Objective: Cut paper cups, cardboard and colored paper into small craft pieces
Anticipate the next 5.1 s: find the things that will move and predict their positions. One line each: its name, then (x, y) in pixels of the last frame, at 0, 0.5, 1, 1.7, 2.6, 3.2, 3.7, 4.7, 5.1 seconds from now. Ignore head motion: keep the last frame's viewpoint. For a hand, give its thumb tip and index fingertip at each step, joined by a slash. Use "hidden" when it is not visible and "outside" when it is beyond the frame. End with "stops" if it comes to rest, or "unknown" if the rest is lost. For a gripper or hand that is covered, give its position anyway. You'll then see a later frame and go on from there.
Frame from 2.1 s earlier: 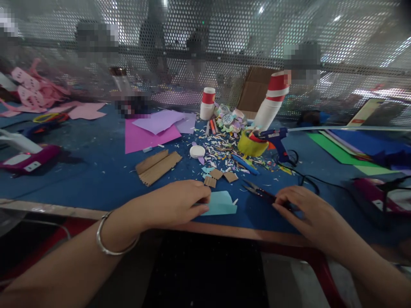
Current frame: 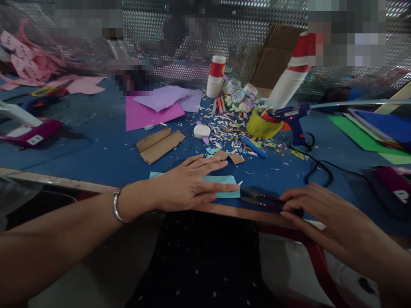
dark thread snips: (268, 202) (269, 203) (261, 203) (258, 205) (237, 206) (222, 209) (218, 208) (200, 207) (196, 208)
light blue paper strip: (215, 184) (215, 189) (216, 189) (214, 187) (217, 190) (212, 194) (212, 191) (204, 192) (206, 190)
left hand: (217, 199)/(238, 189) (215, 198)/(223, 189) (216, 200)/(231, 187) (222, 216)/(235, 191) (228, 208)/(237, 190) (217, 192)/(234, 178) (212, 192)/(231, 174) stops
right hand: (286, 212)/(285, 216) (292, 213)/(288, 216) (282, 211)/(278, 214) (275, 212)/(269, 214) (252, 215)/(246, 217) (237, 218)/(234, 219) (232, 216)/(230, 220) (215, 213)/(210, 213) (214, 216)/(207, 214)

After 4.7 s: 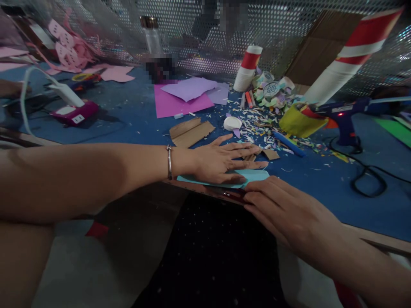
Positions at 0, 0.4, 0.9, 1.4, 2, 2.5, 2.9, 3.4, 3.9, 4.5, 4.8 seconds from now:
dark thread snips: (234, 195) (231, 195) (220, 193) (217, 192) (217, 193) (215, 192) (218, 188) (219, 193) (217, 182) (216, 184) (209, 182)
light blue paper strip: (238, 181) (240, 180) (241, 177) (232, 179) (226, 177) (225, 174) (225, 174) (228, 176) (228, 167) stops
left hand: (248, 184)/(265, 164) (246, 182)/(265, 165) (246, 181)/(266, 165) (245, 175)/(260, 156) (223, 175)/(241, 161) (227, 165)/(244, 153) (228, 165)/(244, 149) (228, 174)/(245, 159) (225, 167)/(241, 150) (219, 172)/(235, 156) (219, 171)/(236, 156)
right hand: (253, 203)/(244, 203) (256, 204)/(242, 203) (245, 203)/(227, 199) (238, 202)/(226, 200) (239, 203)/(226, 201) (235, 197)/(225, 198) (236, 195)/(228, 197) (238, 202)/(228, 201) (233, 192)/(227, 194) (236, 196)/(226, 197) (229, 192)/(220, 196)

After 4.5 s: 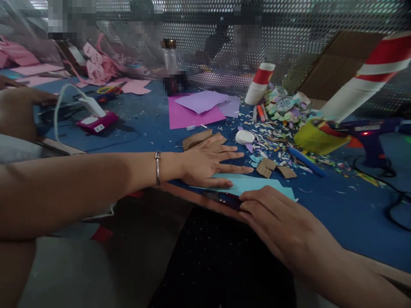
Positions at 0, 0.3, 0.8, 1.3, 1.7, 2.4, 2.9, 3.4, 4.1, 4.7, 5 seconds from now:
dark thread snips: (229, 200) (222, 198) (214, 197) (204, 195) (194, 196) (323, 177) (307, 170) stops
light blue paper strip: (243, 185) (241, 183) (247, 182) (250, 184) (249, 186) (238, 191) (253, 191) (266, 182) (298, 154) (303, 165) (347, 134)
second light blue paper strip: hidden hidden hidden hidden hidden (251, 181) (257, 179) (218, 193) (226, 118) (234, 123) (234, 122)
left hand: (232, 187)/(249, 171) (232, 187)/(250, 171) (232, 186)/(250, 170) (232, 186)/(250, 170) (226, 186)/(248, 170) (235, 175)/(246, 162) (248, 197)/(244, 173) (246, 196)/(243, 174) (229, 117)/(236, 107) (249, 104)/(252, 101) (275, 132)/(277, 100)
right hand: (251, 215)/(239, 215) (244, 211)/(233, 214) (232, 205)/(224, 209) (220, 205)/(213, 206) (208, 206)/(201, 207) (331, 187)/(331, 189) (288, 178)/(286, 173) (279, 179)/(272, 181) (320, 137)/(320, 138) (311, 137)/(313, 138) (325, 117)/(325, 120)

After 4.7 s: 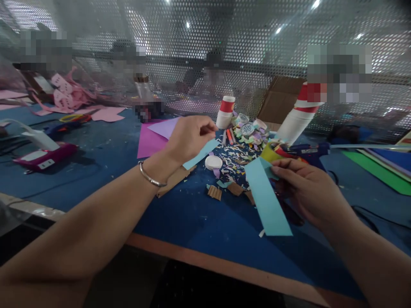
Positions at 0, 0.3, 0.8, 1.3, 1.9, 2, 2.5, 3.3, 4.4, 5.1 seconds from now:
light blue paper strip: (266, 195) (293, 167) (244, 157) (230, 155) (247, 164) (247, 169) (246, 177) (244, 179) (243, 181) (245, 161)
left hand: (213, 136)/(216, 132) (236, 163)/(236, 133) (231, 149)/(235, 154) (239, 158)/(240, 164) (231, 188)/(234, 191) (234, 193)/(236, 197) (260, 170)/(252, 179) (257, 178)/(245, 185) (254, 183)/(245, 179) (250, 164)/(235, 162)
right hand: (268, 167)/(271, 166) (274, 150)/(275, 152) (249, 169)/(247, 156) (252, 176)/(245, 176) (262, 163)/(261, 164) (260, 163)/(260, 164) (259, 161)/(262, 159) (260, 161)/(259, 157) (258, 163)/(257, 157) (255, 174)/(244, 172)

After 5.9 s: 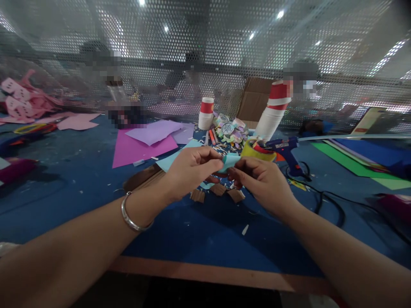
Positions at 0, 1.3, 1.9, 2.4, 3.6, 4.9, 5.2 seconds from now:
light blue paper strip: (230, 161) (229, 171) (223, 179) (225, 178) (223, 171) (220, 166) (225, 164)
left hand: (226, 165)/(225, 165) (232, 173)/(225, 173) (232, 170)/(223, 172) (225, 189)/(228, 162) (226, 168)/(224, 156) (225, 165)/(214, 163) (227, 162)/(222, 163)
right hand: (227, 170)/(235, 180) (233, 161)/(234, 169) (229, 169)/(230, 176) (230, 167)/(232, 175) (229, 165)/(232, 169) (233, 175)/(226, 174) (231, 172)/(229, 173)

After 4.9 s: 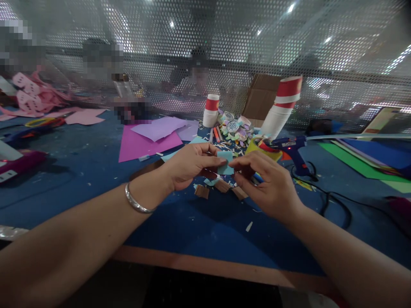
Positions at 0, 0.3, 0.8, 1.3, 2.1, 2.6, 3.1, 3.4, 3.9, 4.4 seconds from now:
light blue paper strip: (225, 163) (230, 161) (234, 160) (232, 163) (233, 163) (229, 165) (234, 164) (233, 163) (222, 153) (220, 150)
left hand: (230, 161)/(219, 159) (232, 158)/(227, 159) (240, 168)/(232, 164) (242, 167)/(227, 164) (242, 168)/(229, 167) (239, 176)/(231, 177) (245, 173)/(233, 170) (238, 172)/(232, 167) (222, 158)/(217, 153) (218, 153)/(217, 150)
right hand: (237, 172)/(231, 170) (236, 169)/(234, 169) (237, 166)/(239, 170) (238, 162)/(239, 164) (235, 164)/(237, 168) (235, 165)/(237, 169) (238, 165)/(242, 170) (239, 163)/(242, 169) (248, 179)/(257, 184) (256, 188)/(264, 191)

